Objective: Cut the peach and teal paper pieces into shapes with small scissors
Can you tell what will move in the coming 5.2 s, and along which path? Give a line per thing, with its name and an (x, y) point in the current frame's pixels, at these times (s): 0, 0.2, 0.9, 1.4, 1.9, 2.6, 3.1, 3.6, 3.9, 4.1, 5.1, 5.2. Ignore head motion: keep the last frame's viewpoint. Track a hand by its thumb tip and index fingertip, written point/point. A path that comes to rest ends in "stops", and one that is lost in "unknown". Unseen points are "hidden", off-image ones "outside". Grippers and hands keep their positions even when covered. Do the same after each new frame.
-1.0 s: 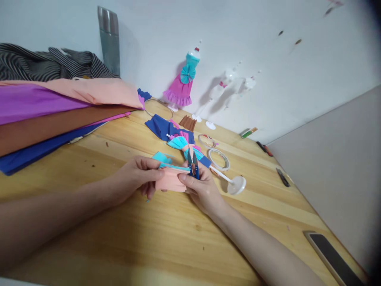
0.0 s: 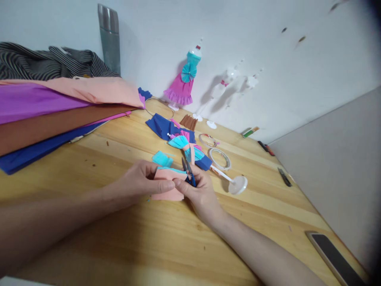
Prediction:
left hand: (174, 185)/(168, 192) (173, 183)/(164, 190) (171, 180)/(153, 188) (169, 181)/(154, 188) (169, 178)/(159, 187) (168, 180)/(149, 184) stops
right hand: (172, 180)/(176, 180) (172, 180)/(178, 184) (191, 176)/(195, 184) (191, 174)/(196, 183) (187, 176)/(193, 183) (183, 179)/(183, 188) (183, 177)/(189, 189) (183, 176)/(190, 189) (191, 168)/(189, 174) (191, 172)/(194, 180) (186, 178)/(189, 184) (184, 179)/(188, 184)

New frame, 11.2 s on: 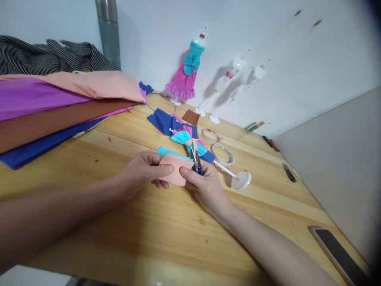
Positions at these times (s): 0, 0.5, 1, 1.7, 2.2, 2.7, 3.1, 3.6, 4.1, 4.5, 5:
small blue-handled scissors: (197, 163) (196, 166) (197, 165) (202, 187) (197, 181) (197, 172) (194, 166) (193, 164) (193, 164) (191, 165) (189, 169)
stack of peach and teal paper: (176, 169) (175, 169) (175, 165) (176, 184) (176, 187) (176, 179) (175, 176) (174, 174) (176, 173) (175, 173) (172, 174)
left hand: (177, 169)/(171, 178) (176, 167)/(171, 176) (176, 167)/(170, 176) (177, 189)/(170, 191) (178, 191)/(170, 197) (184, 181)/(170, 197) (180, 183)/(171, 194) (167, 178)/(164, 192) (165, 180)/(163, 195) (165, 187)/(162, 194) (177, 183)/(158, 187)
right hand: (181, 168)/(188, 177) (179, 170)/(190, 180) (184, 169)/(191, 178) (183, 191)/(174, 186) (184, 192)/(176, 189) (178, 179)/(183, 183) (176, 175)/(182, 180) (177, 172)/(180, 175) (177, 172)/(181, 175) (177, 171)/(181, 174) (173, 175)/(178, 178)

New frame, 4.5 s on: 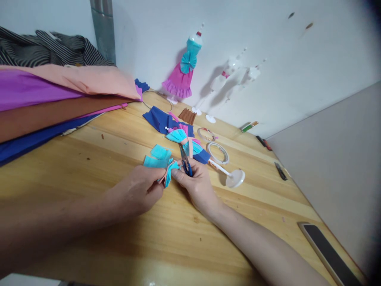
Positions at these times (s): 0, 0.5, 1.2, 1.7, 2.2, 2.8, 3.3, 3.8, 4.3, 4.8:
small blue-handled scissors: (186, 164) (184, 168) (187, 163) (189, 164) (189, 170) (185, 180) (185, 178) (181, 166) (179, 171) (175, 173)
stack of peach and teal paper: (169, 172) (166, 173) (169, 170) (172, 171) (168, 174) (168, 180) (166, 178) (161, 166) (161, 168) (162, 171)
left hand: (159, 186)/(156, 193) (171, 182)/(151, 186) (166, 176)/(161, 190) (168, 177)/(159, 191) (168, 182)/(160, 184) (163, 189)/(162, 186) (166, 192)/(162, 184) (167, 175)/(162, 178) (165, 175)/(158, 181) (165, 176)/(159, 186)
right hand: (171, 170)/(175, 172) (167, 174)/(172, 177) (169, 171)/(176, 169) (172, 172)/(177, 174) (173, 175)/(179, 179) (166, 183)/(174, 188) (166, 182)/(177, 188) (182, 170)/(184, 182) (177, 174)/(181, 184) (172, 177)/(175, 186)

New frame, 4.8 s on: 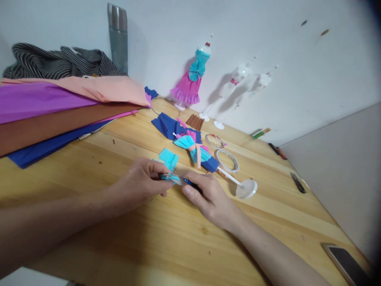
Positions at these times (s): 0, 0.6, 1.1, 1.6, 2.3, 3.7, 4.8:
small blue-handled scissors: (184, 180) (184, 185) (183, 184) (182, 182) (183, 185) (185, 175) (195, 171)
stack of peach and teal paper: (171, 178) (171, 183) (172, 183) (173, 182) (173, 186) (171, 185) (170, 183)
left hand: (174, 183)/(168, 193) (172, 189)/(172, 195) (177, 189)/(168, 198) (174, 189)/(166, 196) (174, 190)/(166, 202) (172, 190)/(165, 202) (172, 188)/(177, 168)
right hand: (181, 185)/(183, 194) (179, 189)/(182, 199) (181, 188)/(184, 200) (182, 185)/(183, 199) (177, 190)/(178, 198) (181, 176)/(183, 187) (191, 177)/(191, 161)

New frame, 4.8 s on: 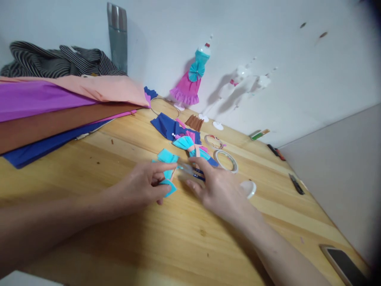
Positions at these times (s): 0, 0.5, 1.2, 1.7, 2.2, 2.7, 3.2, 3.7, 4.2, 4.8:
small blue-handled scissors: (193, 172) (195, 186) (200, 170) (196, 173) (195, 172) (199, 170) (200, 173) (198, 181) (199, 181) (194, 182)
stack of peach and teal paper: (168, 184) (169, 183) (175, 174) (174, 175) (174, 173) (177, 174) (176, 176) (174, 179) (175, 175) (175, 176)
left hand: (171, 189)/(176, 168) (171, 188)/(178, 166) (175, 180)/(173, 153) (182, 184)/(176, 187) (178, 179)/(171, 189) (179, 173)/(172, 190) (183, 185)/(174, 186) (177, 185)/(173, 188) (177, 189)/(176, 180) (176, 161)/(177, 175)
right hand: (190, 178)/(190, 161) (178, 192)/(179, 192) (183, 177)/(191, 183) (183, 181)/(186, 184) (181, 181)/(184, 182) (182, 176)/(189, 181) (183, 178)/(188, 181) (180, 185)/(182, 182) (182, 181)/(187, 189) (181, 180)/(182, 183)

